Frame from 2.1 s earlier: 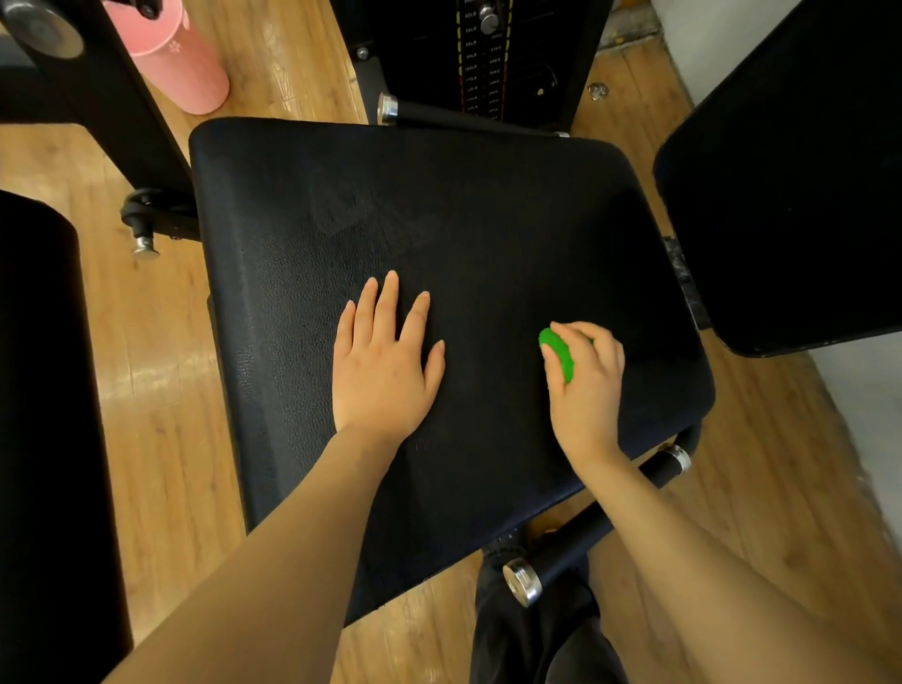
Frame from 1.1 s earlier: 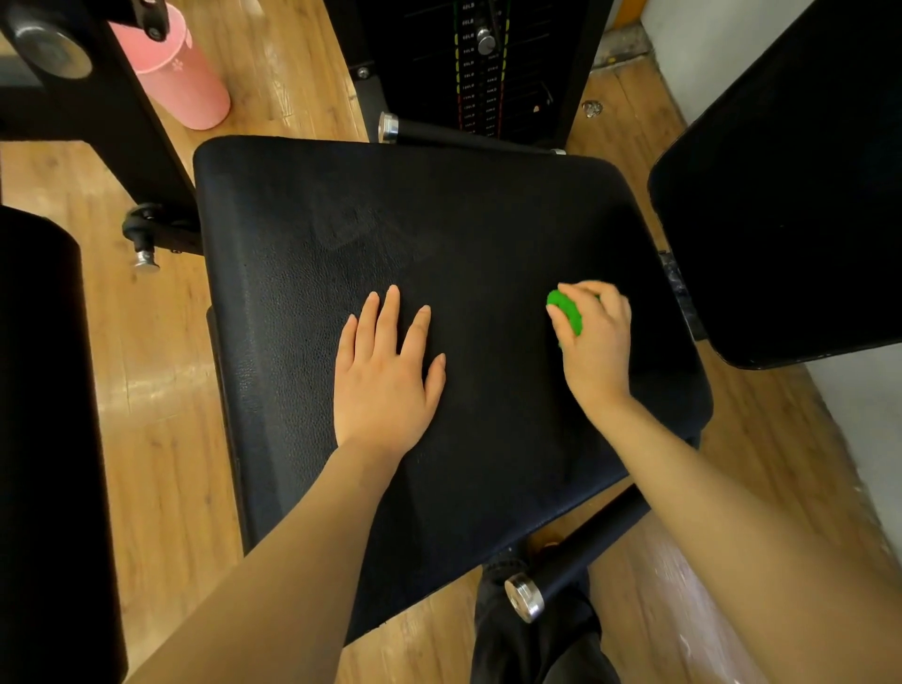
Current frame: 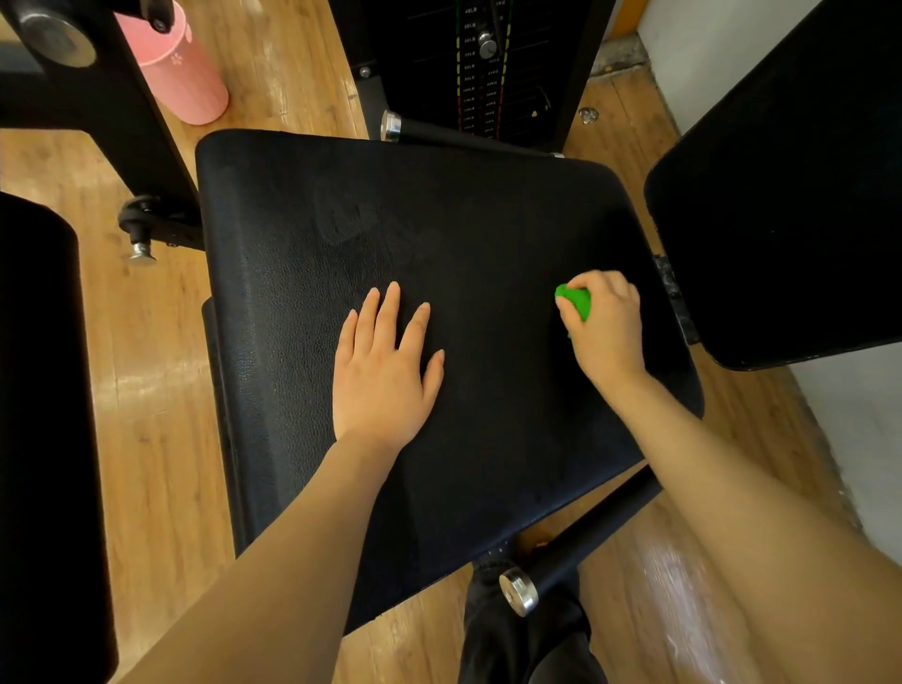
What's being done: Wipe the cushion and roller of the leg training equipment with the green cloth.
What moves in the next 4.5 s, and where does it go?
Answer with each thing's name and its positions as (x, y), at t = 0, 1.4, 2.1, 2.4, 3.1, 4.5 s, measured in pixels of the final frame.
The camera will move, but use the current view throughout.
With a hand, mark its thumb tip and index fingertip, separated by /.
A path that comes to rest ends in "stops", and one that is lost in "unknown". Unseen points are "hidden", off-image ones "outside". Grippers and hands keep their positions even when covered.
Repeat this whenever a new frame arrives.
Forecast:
green cloth: (575, 300) (625, 354) (642, 385) (647, 316) (655, 360) (508, 383)
left hand: (434, 348)/(416, 304) (436, 349)/(416, 305) (437, 348)/(415, 305) (435, 349)/(415, 305) (436, 349)/(414, 306) (429, 423)/(413, 373)
right hand: (563, 300)/(571, 287) (609, 347)/(616, 332) (627, 382)/(633, 364) (634, 312)/(644, 295) (648, 357)/(657, 337) (498, 383)/(501, 357)

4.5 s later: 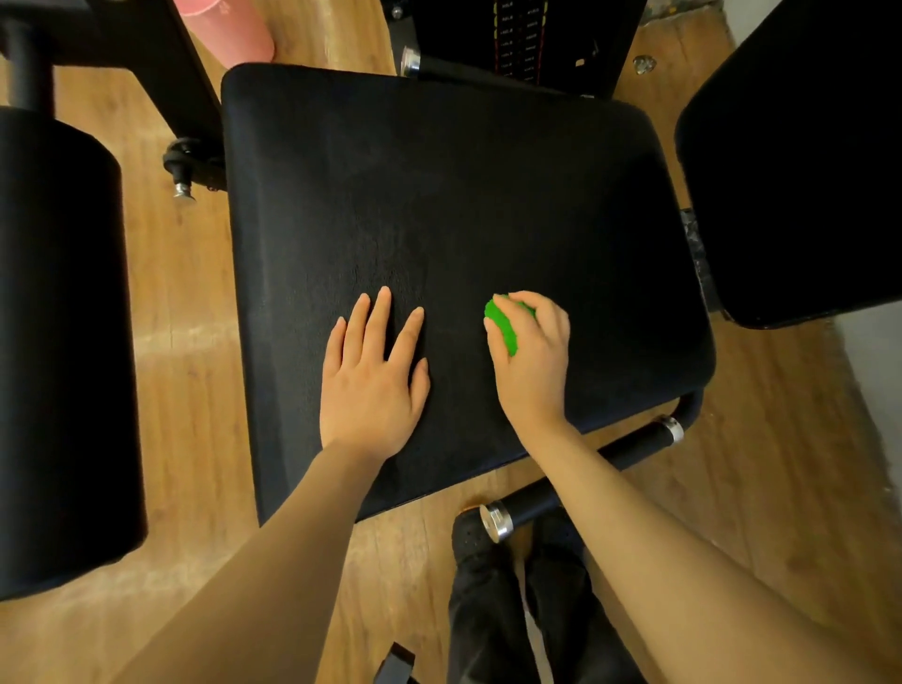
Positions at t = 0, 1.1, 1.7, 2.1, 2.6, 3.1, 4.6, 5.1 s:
green cloth: (503, 324) (507, 374) (536, 332) (540, 404) (556, 349) (567, 391) (606, 397) (614, 361)
right hand: (493, 323)/(498, 298) (496, 368)/(502, 349) (525, 328)/(535, 303) (525, 401)/(534, 376) (540, 345)/(550, 325) (551, 389)/(561, 364) (590, 392)/(605, 371) (597, 359)/(611, 339)

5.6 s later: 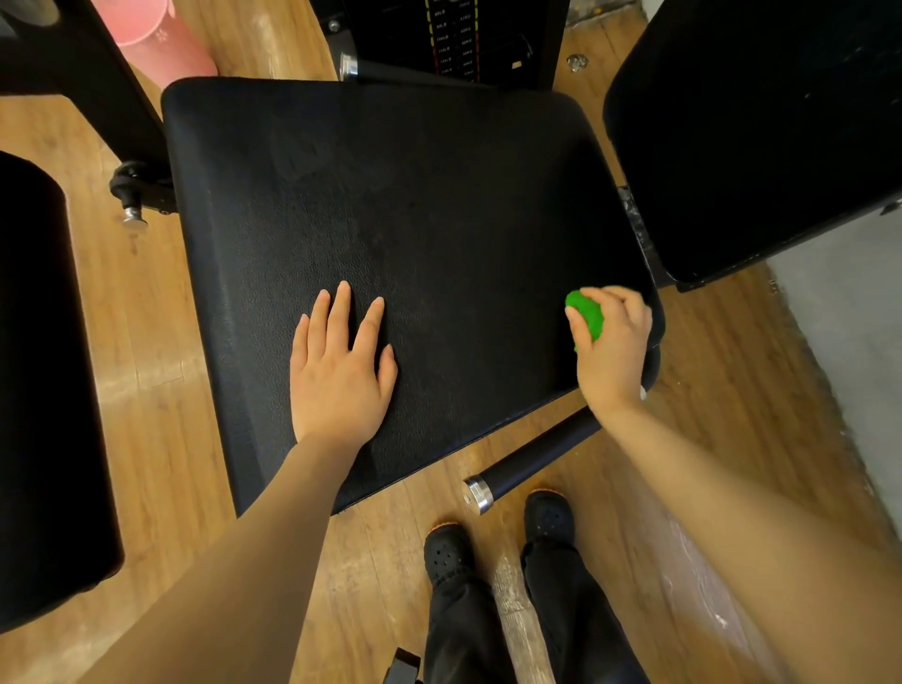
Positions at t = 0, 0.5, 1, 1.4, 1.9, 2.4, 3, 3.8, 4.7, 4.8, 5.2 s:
green cloth: (586, 312) (598, 349) (601, 303) (615, 341) (629, 325) (635, 292) (645, 339) (641, 376) (680, 343) (671, 334) (628, 371)
left hand: (384, 342)/(369, 300) (384, 342)/(368, 300) (384, 342)/(369, 300) (384, 343)/(369, 301) (385, 342)/(369, 301) (386, 342)/(369, 301) (392, 340)/(371, 298) (492, 292)/(522, 257) (582, 332)/(610, 302) stops
right hand: (573, 308)/(584, 291) (583, 352)/(592, 328) (589, 302)/(598, 282) (601, 339)/(612, 319) (617, 326)/(629, 304) (626, 288)/(640, 269) (634, 336)/(646, 319) (644, 361)/(650, 367) (694, 338)/(704, 334) (685, 330)/(691, 324) (637, 365)/(644, 355)

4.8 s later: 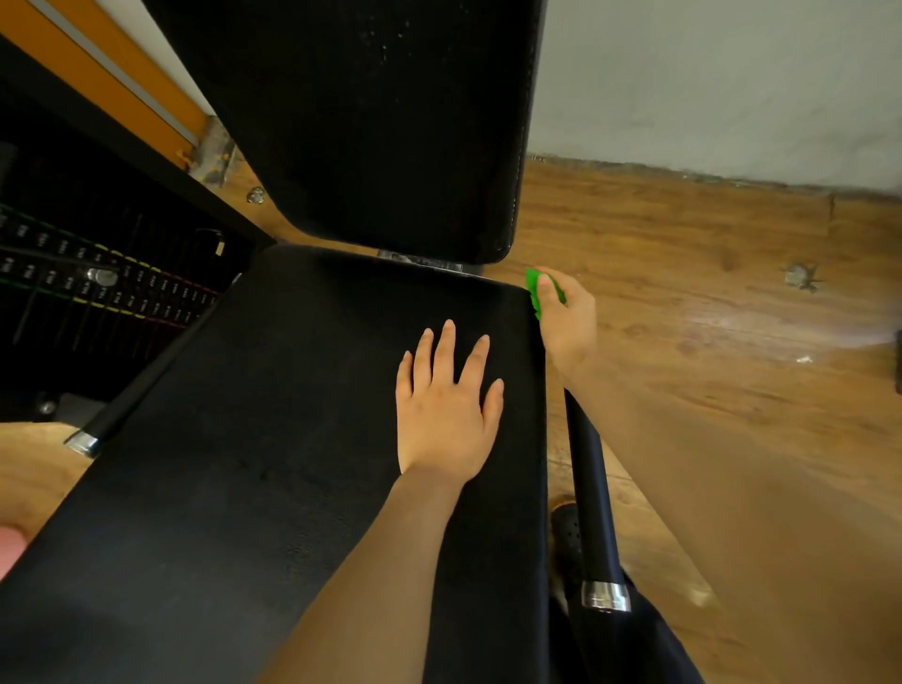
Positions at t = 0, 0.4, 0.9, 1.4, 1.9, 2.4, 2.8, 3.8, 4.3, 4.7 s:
green cloth: (540, 289) (554, 350) (555, 329) (555, 354) (547, 420) (552, 444) (550, 463) (542, 591) (559, 678) (567, 670)
left hand: (492, 380)/(478, 334) (493, 380)/(478, 333) (493, 379)/(476, 335) (492, 382)/(476, 336) (488, 427)/(475, 373) (481, 466)/(466, 409) (476, 525)/(469, 463) (455, 613)/(449, 547) (454, 659)/(442, 590) outside/(454, 634)
right hand: (543, 279)/(540, 266) (553, 342)/(547, 325) (543, 322)/(550, 304) (543, 345)/(548, 321) (533, 416)/(549, 377) (543, 434)/(550, 401) (541, 463)/(558, 423) (533, 605)/(555, 545) (549, 683)/(556, 617) (557, 676)/(559, 618)

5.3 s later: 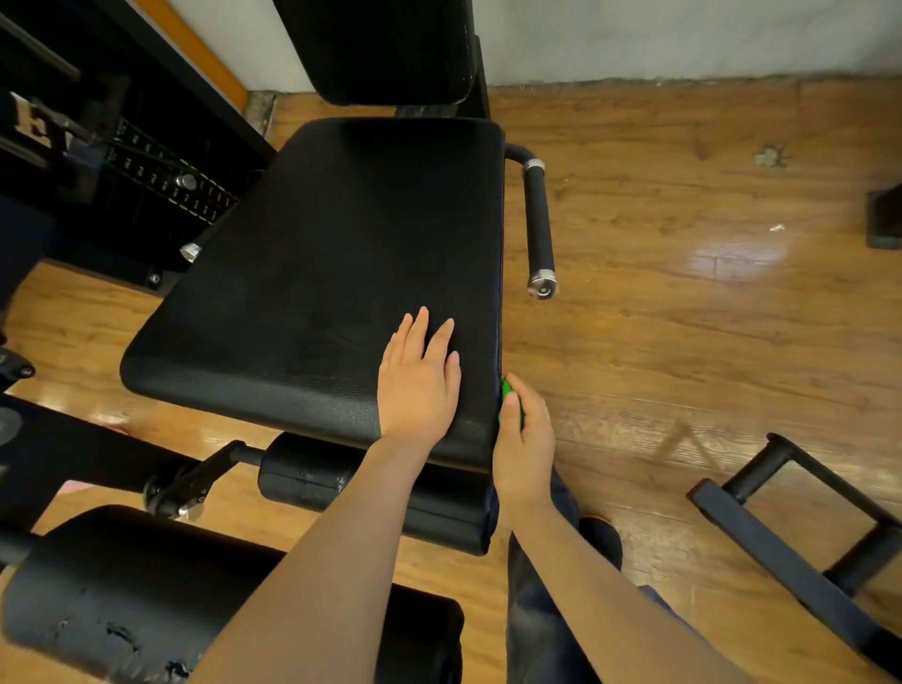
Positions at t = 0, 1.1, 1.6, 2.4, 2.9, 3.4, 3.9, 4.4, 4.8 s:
green cloth: (507, 389) (423, 265) (343, 268) (316, 231) (301, 216) (258, 155) (283, 120) (277, 151) (285, 143)
left hand: (448, 351)/(442, 319) (350, 285)/(340, 260) (313, 282)/(305, 261) (320, 249)/(316, 220) (311, 231)/(302, 208) (263, 161)/(252, 142) (283, 118)/(283, 107) (281, 150)/(284, 133) (285, 144)/(290, 134)
right hand: (512, 395)/(508, 370) (412, 260)/(416, 230) (327, 269)/(327, 239) (413, 217)/(412, 202) (352, 180)/(353, 167) (313, 140)/(317, 122) (302, 140)/(318, 121) stops

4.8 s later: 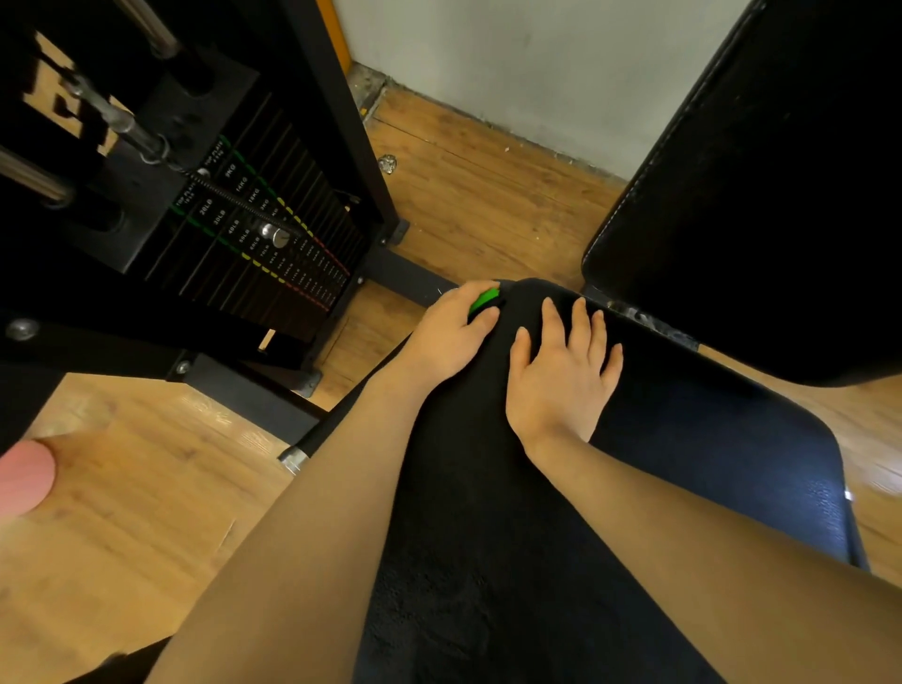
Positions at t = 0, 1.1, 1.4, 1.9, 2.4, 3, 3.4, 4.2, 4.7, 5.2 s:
green cloth: (485, 299) (424, 393) (447, 363) (372, 445) (367, 445) (318, 504) (225, 613) (227, 608) (183, 650) outside
left hand: (490, 309)/(494, 282) (418, 401)/(437, 361) (441, 368)/(456, 332) (374, 458)/(376, 400) (355, 467)/(361, 414) (305, 522)/(314, 470) (209, 643)/(231, 584) (203, 635)/(236, 574) (153, 678)/(184, 610) outside/(132, 681)
right hand: (529, 331)/(554, 299) (529, 331)/(555, 301) (529, 329)/(555, 300) (516, 356)/(535, 317) (405, 485)/(422, 432) (405, 485)/(424, 434) (405, 486)/(424, 435) (398, 513)/(419, 456) (347, 644)/(374, 567) outside/(364, 619)

